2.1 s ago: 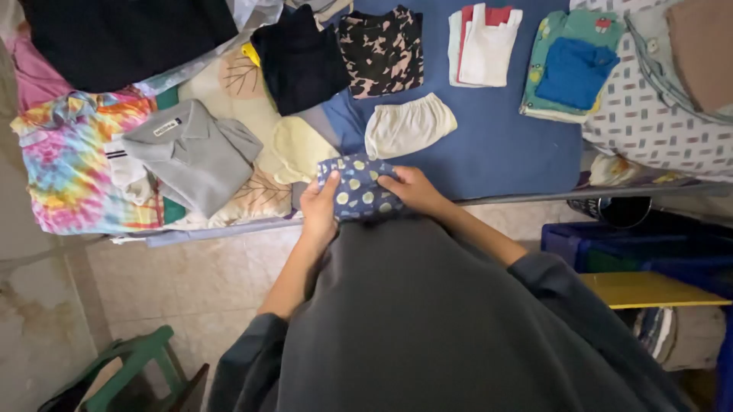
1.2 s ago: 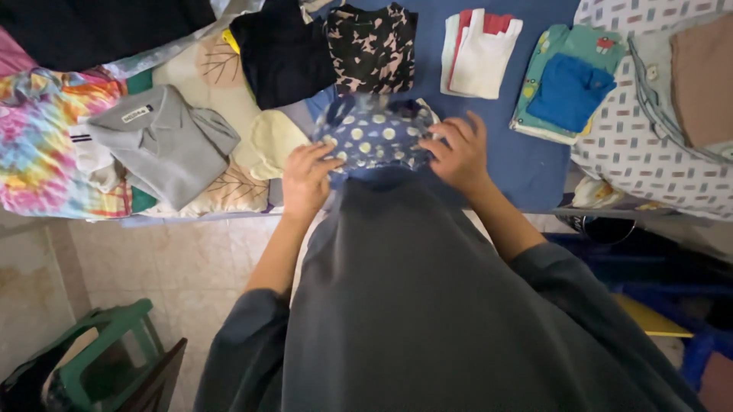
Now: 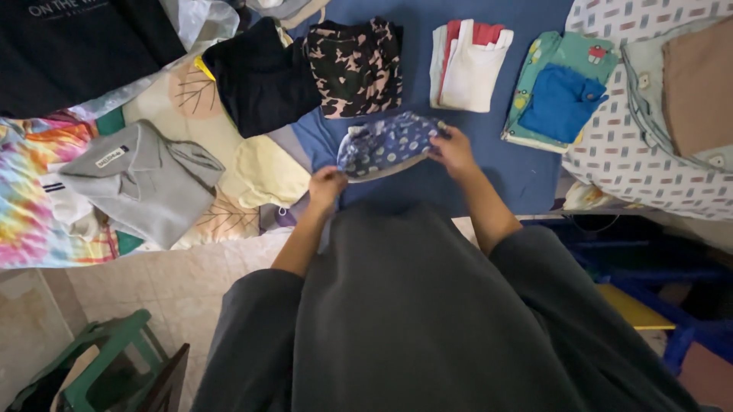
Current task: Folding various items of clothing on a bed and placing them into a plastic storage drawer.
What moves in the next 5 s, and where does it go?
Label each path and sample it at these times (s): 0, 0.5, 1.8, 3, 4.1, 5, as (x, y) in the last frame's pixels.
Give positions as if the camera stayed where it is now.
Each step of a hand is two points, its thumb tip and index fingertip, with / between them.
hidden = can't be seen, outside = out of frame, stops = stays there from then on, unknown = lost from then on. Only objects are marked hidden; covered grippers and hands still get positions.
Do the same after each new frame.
navy dotted baby bloomers: (387, 145) (386, 158) (346, 173) stops
white baby bloomers: (384, 169) (355, 140) (338, 164) stops
stack of white and red tank tops: (470, 66) (470, 66) (387, 153) (372, 149) stops
beige shorts with orange flower: hidden hidden hidden outside (430, 123) (411, 197)
left hand: (343, 174)/(338, 167) (352, 174)/(345, 178) (271, 112)/(271, 113) outside/(255, 6) (399, 127)/(418, 127) (405, 210)/(408, 205)
right hand: (432, 137)/(436, 126) (427, 153)/(433, 148) (393, 178)/(388, 180) outside (448, 160)/(445, 141) (424, 204)/(426, 185)

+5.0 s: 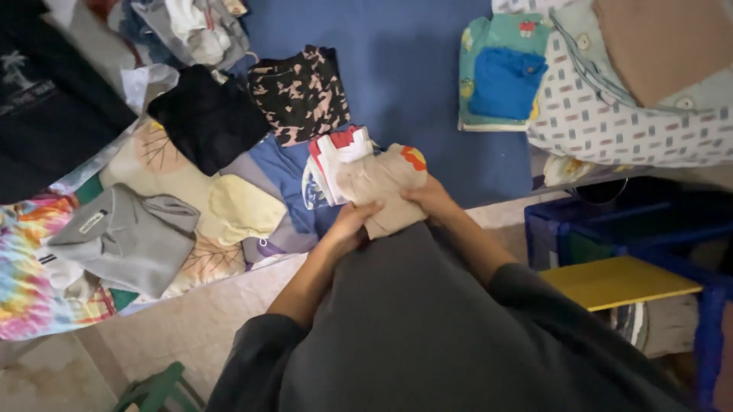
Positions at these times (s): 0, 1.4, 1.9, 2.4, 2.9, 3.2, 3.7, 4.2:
beige shorts with orange flower: (383, 189) (493, 77) (536, 61) (520, 98) (524, 65) (530, 101) (538, 117) (462, 188)
bright blue folded garment: (506, 82) (580, 136) (544, 104) (639, 162) (555, 135) hidden hidden hidden
green printed folded clothes: (502, 40) (502, 40) (502, 40) (502, 40) (502, 40) (502, 40) (551, 75) (413, 222)
left hand: (379, 203)/(383, 197) (471, 114)/(474, 101) (476, 129)/(481, 110) (500, 111)/(496, 111) (489, 106)/(488, 103) (512, 134)/(506, 120) (447, 165)/(442, 166) (453, 244)/(455, 247)
right hand: (399, 192)/(400, 171) (554, 168)/(553, 151) (513, 132)/(524, 125) (595, 178)/(615, 171) (517, 140)/(528, 130) (518, 151)/(519, 148) (536, 143)/(540, 145) (470, 220)/(469, 201)

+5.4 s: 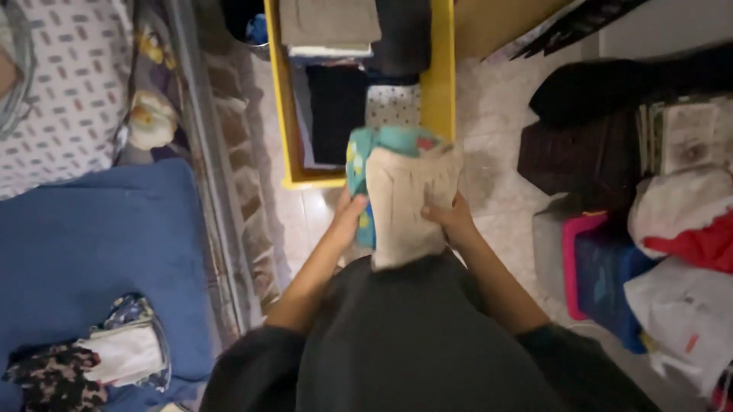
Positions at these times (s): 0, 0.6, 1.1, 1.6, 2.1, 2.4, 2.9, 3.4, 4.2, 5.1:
navy dotted baby bloomers: (132, 312) (132, 312) (132, 312) (132, 312) (132, 312) (132, 312) (132, 312) (224, 400) (238, 339) (442, 109)
white baby bloomers: hidden hidden hidden hidden hidden hidden (168, 403) outside (223, 359) (405, 109)
stack of white and red tank tops: (124, 354) (124, 354) (124, 354) (124, 354) (124, 354) (124, 354) (124, 354) (198, 391) (232, 337) (449, 105)
beige shorts with orange flower: (412, 200) (403, 120) (400, 121) (396, 131) (432, 183) stops
green printed folded clothes: (364, 166) (378, 93) (375, 94) (367, 124) (372, 168) (376, 201) (376, 201) (376, 201) (376, 201) hidden
left hand: (347, 187)/(369, 179) (408, 133)/(376, 139) (384, 139)/(373, 108) (369, 146)/(332, 111) (335, 204)/(299, 185) (297, 341)/(254, 366) outside (215, 400)/(227, 385) (256, 343)/(236, 355) (437, 124)/(423, 111)
right hand: (424, 210)/(429, 181) (402, 133)/(413, 138) (393, 159)/(411, 116) (373, 166)/(405, 122) (336, 189)/(348, 142) (303, 300)/(272, 267) (233, 354)/(217, 323) (201, 387)/(203, 377) (255, 322)/(256, 291) (460, 121)/(478, 106)

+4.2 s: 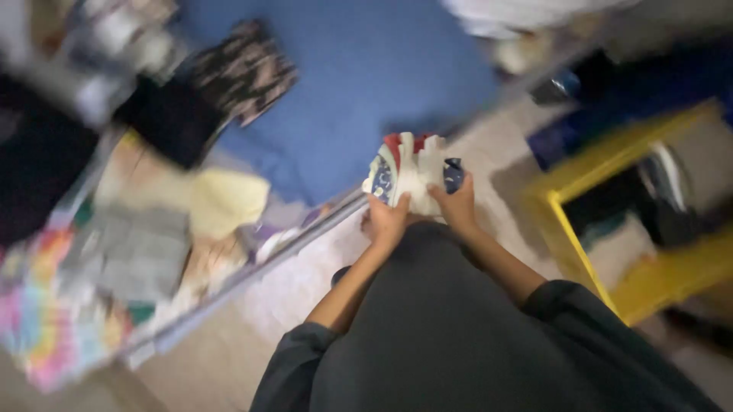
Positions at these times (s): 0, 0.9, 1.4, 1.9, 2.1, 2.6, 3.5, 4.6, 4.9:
navy dotted baby bloomers: (387, 179) (700, 220) (699, 200) (720, 228) (729, 239) outside hidden hidden hidden
white baby bloomers: (372, 177) (694, 189) (710, 198) hidden hidden hidden hidden hidden hidden
stack of white and red tank tops: (413, 172) (727, 221) outside outside outside outside outside (682, 251) (682, 251)
left hand: (408, 196)/(379, 186) (692, 224)/(688, 205) (687, 248)/(728, 234) (686, 239)/(717, 210) (701, 240)/(705, 191) (703, 215)/outside (683, 244)/(722, 231) (459, 261)/(425, 237) (334, 307)/(284, 318)
right hand: (432, 183)/(453, 166) (712, 243)/outside outside (728, 220)/outside outside (690, 217)/(724, 206) (731, 237)/outside (466, 223)/(484, 190) (359, 251)/(357, 218)

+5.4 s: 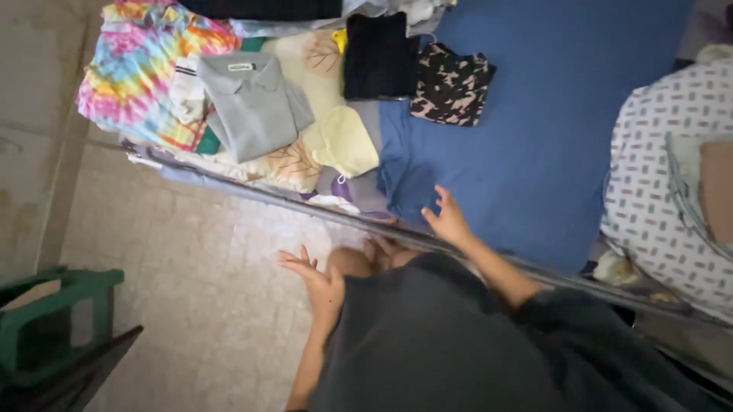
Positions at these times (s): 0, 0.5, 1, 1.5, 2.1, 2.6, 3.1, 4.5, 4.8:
grey and blue baby shorts: hidden outside outside (450, 13) (446, 44) (413, 149) (353, 135) (404, 186) (419, 193)
white sock with red stripes: hidden hidden hidden (448, 68) (427, 155) stops
left hand: (333, 262)/(281, 253) (305, 244)/(257, 257) (381, 117)/(381, 75) outside outside (427, 154)/(423, 132) (329, 116)/(328, 97) (372, 201)/(364, 168) (365, 173)/(379, 157)
right hand: (423, 210)/(439, 184) (413, 155)/(426, 131) outside (479, 38)/(491, 20) (523, 68)/(522, 49) (422, 176)/(441, 134) (383, 201)/(399, 161) (413, 197)/(425, 172) (463, 173)/(454, 166)

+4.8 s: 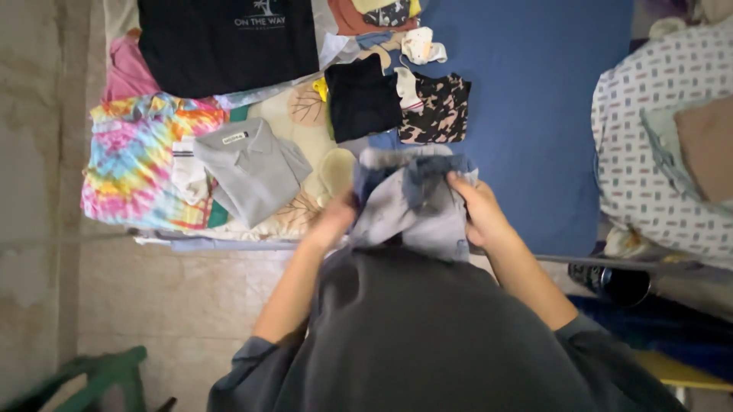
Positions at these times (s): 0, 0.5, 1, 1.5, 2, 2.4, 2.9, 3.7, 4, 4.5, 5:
grey and blue baby shorts: (412, 204) (458, 211) (551, 203) (622, 106) (587, 58) (596, 55) (613, 74) (643, 64) stops
dark grey patterned garment: (388, 14) (388, 14) (388, 14) (388, 14) (388, 14) (388, 14) (388, 14) outside outside outside outside
left hand: (357, 195)/(366, 178) (373, 196)/(383, 196) (456, 189)/(462, 195) (516, 100)/(526, 114) (517, 101)/(494, 92) (525, 99)/(507, 99) (484, 41)/(473, 15) (404, 9)/outside (394, 5)/(400, 15) (418, 13)/outside outside
right hand: (449, 177)/(440, 173) (475, 210)/(463, 202) (549, 216)/(538, 215) (615, 123)/(601, 128) (575, 110)/(572, 123) (588, 103)/(582, 113) (604, 121)/(633, 113) (528, 131)/(540, 113) (524, 134)/(534, 118) (513, 141)/(518, 124) (516, 148)/(516, 139)

